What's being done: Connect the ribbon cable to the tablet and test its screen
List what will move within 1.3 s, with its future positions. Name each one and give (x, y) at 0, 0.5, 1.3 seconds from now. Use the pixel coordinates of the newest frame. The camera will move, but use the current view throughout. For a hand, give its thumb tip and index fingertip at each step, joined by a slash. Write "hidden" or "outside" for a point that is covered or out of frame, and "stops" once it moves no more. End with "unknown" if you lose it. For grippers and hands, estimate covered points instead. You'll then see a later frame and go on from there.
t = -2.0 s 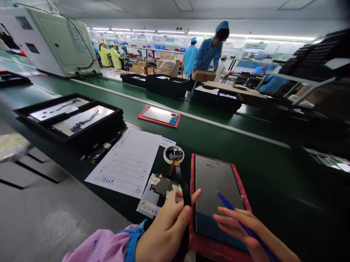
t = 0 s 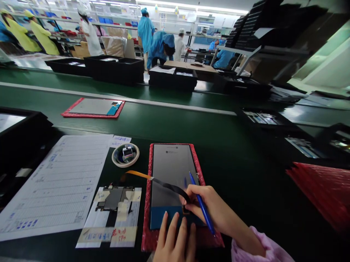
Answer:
left hand: (197, 249)/(195, 227) (192, 241)/(194, 227) (198, 246)/(191, 221)

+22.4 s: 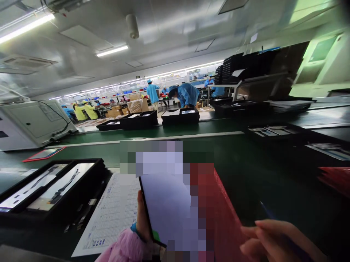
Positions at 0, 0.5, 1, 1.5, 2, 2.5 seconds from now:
tablet screen panel: (167, 200) (189, 200) (212, 200) (203, 204) stops
black ribbon cable with orange end: hidden hidden (179, 199) (179, 199) (179, 188) (180, 190)
blue pen: hidden hidden (250, 194) (248, 196) (239, 217) (232, 214)

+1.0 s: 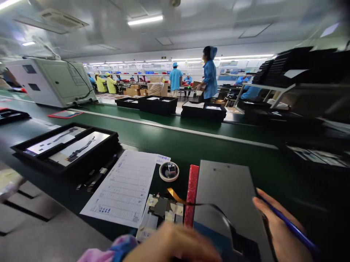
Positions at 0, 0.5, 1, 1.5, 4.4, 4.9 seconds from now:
tablet screen panel: (229, 211) (213, 210) stops
black ribbon cable with orange end: (205, 205) (205, 205) (204, 191) (200, 191) (204, 195) (202, 194)
blue pen: (289, 224) (285, 225) (269, 246) (255, 237) (235, 261) (223, 251)
left hand: outside/(223, 254) (165, 171)/(176, 165) (158, 162)/(163, 172) (153, 155)/(156, 151) unknown
right hand: (256, 198)/(260, 194) (276, 199)/(247, 191) (222, 216)/(227, 227) (219, 216)/(225, 238) (226, 233)/(222, 238) (221, 227)/(217, 232)

